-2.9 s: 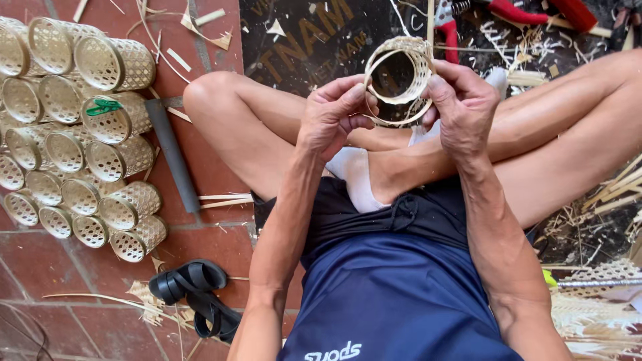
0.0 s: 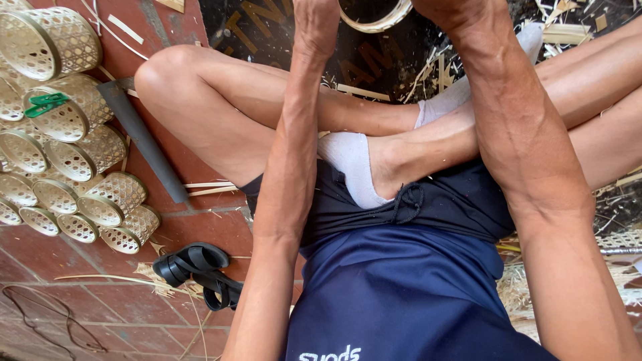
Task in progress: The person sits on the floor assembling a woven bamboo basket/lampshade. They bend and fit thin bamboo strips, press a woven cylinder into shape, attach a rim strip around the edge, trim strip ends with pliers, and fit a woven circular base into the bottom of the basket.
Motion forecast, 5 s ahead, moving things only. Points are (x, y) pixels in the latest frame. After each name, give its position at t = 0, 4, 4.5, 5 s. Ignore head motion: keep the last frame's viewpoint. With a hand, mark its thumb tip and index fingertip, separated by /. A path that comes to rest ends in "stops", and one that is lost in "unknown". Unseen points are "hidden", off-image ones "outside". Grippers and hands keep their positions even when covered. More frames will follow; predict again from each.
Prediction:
open-weave bamboo cylinder basket: hidden (383, 29) (391, 46) (400, 48)
bamboo rim hoop: hidden (383, 29) (389, 42) (398, 46)

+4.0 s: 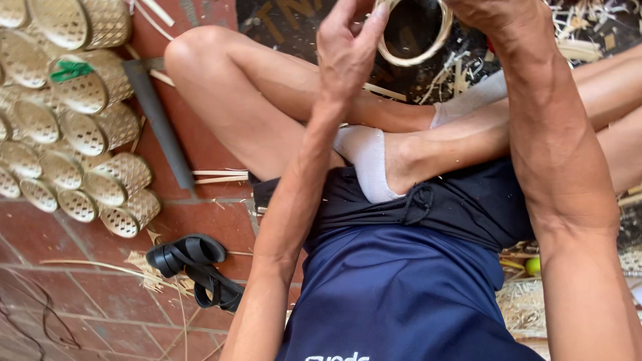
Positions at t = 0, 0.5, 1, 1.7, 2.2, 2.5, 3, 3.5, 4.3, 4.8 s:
open-weave bamboo cylinder basket: (413, 28) (419, 45) (427, 49) (419, 34) (414, 36) (414, 37) (413, 37) (416, 29) (406, 51) (398, 45)
bamboo rim hoop: (413, 28) (417, 41) (426, 47) (421, 46) (418, 57) (418, 57) (418, 59) (420, 39) (407, 45) (398, 42)
left hand: (382, 12)/(382, 4) (387, 54)/(381, 38) (397, 60)/(393, 44) (381, 89)/(389, 74) (380, 91)/(396, 70) (380, 90)/(397, 69) (381, 91)/(386, 76) (389, 77)/(399, 55) (392, 40)/(381, 19) (364, 21)/(363, 18)

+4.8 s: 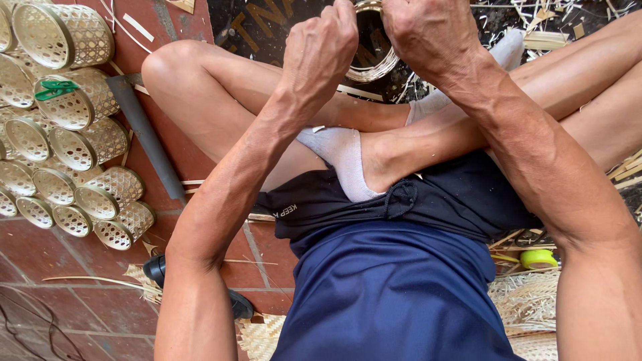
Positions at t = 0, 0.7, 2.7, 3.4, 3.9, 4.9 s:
open-weave bamboo cylinder basket: (371, 45) (373, 40) (374, 10) (381, 21) (380, 29) (370, 25)
round woven bamboo base: hidden hidden hidden outside (389, 17) (368, 21)
left hand: (337, 25)/(335, 21) (347, 54)/(339, 29) (334, 22)/(336, 7) outside (350, 35)/(343, 10) (331, 15)/outside
right hand: (404, 10)/(403, 13) (404, 39)/(404, 8) outside outside (424, 14)/outside (396, 39)/outside

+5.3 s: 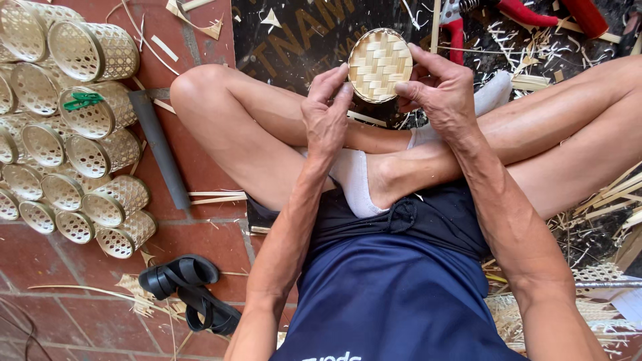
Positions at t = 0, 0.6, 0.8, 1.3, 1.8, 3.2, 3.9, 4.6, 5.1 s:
open-weave bamboo cylinder basket: (380, 68) (381, 68) (380, 71) (379, 72) (382, 79) (393, 74) (390, 71) (377, 58) (377, 58)
round woven bamboo base: (380, 66) (381, 67) (380, 69) (379, 70) (382, 78) (393, 73) (390, 70) (377, 58) (377, 58)
left hand: (351, 84)/(347, 64) (359, 84)/(347, 63) (356, 83)/(345, 60) (375, 95)/(345, 61) (368, 81)/(352, 55) (363, 75)/(361, 68) (362, 73)/(361, 61) (476, 56)/(498, 10) (414, 175)/(446, 125)
right hand: (398, 85)/(405, 44) (408, 73)/(404, 50) (407, 64)/(406, 54) (392, 80)/(404, 59) (405, 65)/(405, 50) (421, 60)/(420, 56) (408, 79)/(413, 63) outside unknown

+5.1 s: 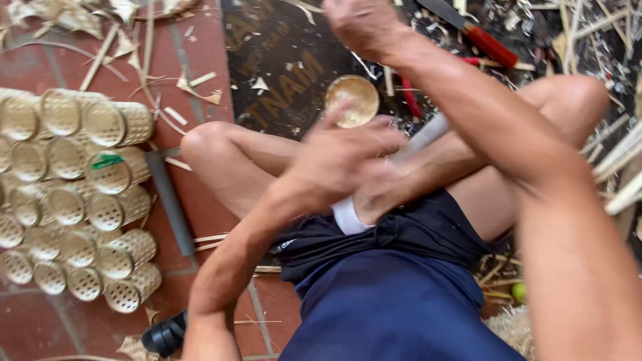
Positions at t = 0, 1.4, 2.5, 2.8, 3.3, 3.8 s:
thin curved bamboo strip: hidden (372, 105) (358, 64) (356, 71) (349, 71) (348, 74)
left hand: (386, 174)/(404, 135) (336, 152)/(342, 141) (327, 114)/(326, 100) (332, 135)/(334, 125) (337, 132)/(344, 115) (336, 125)/(341, 118)

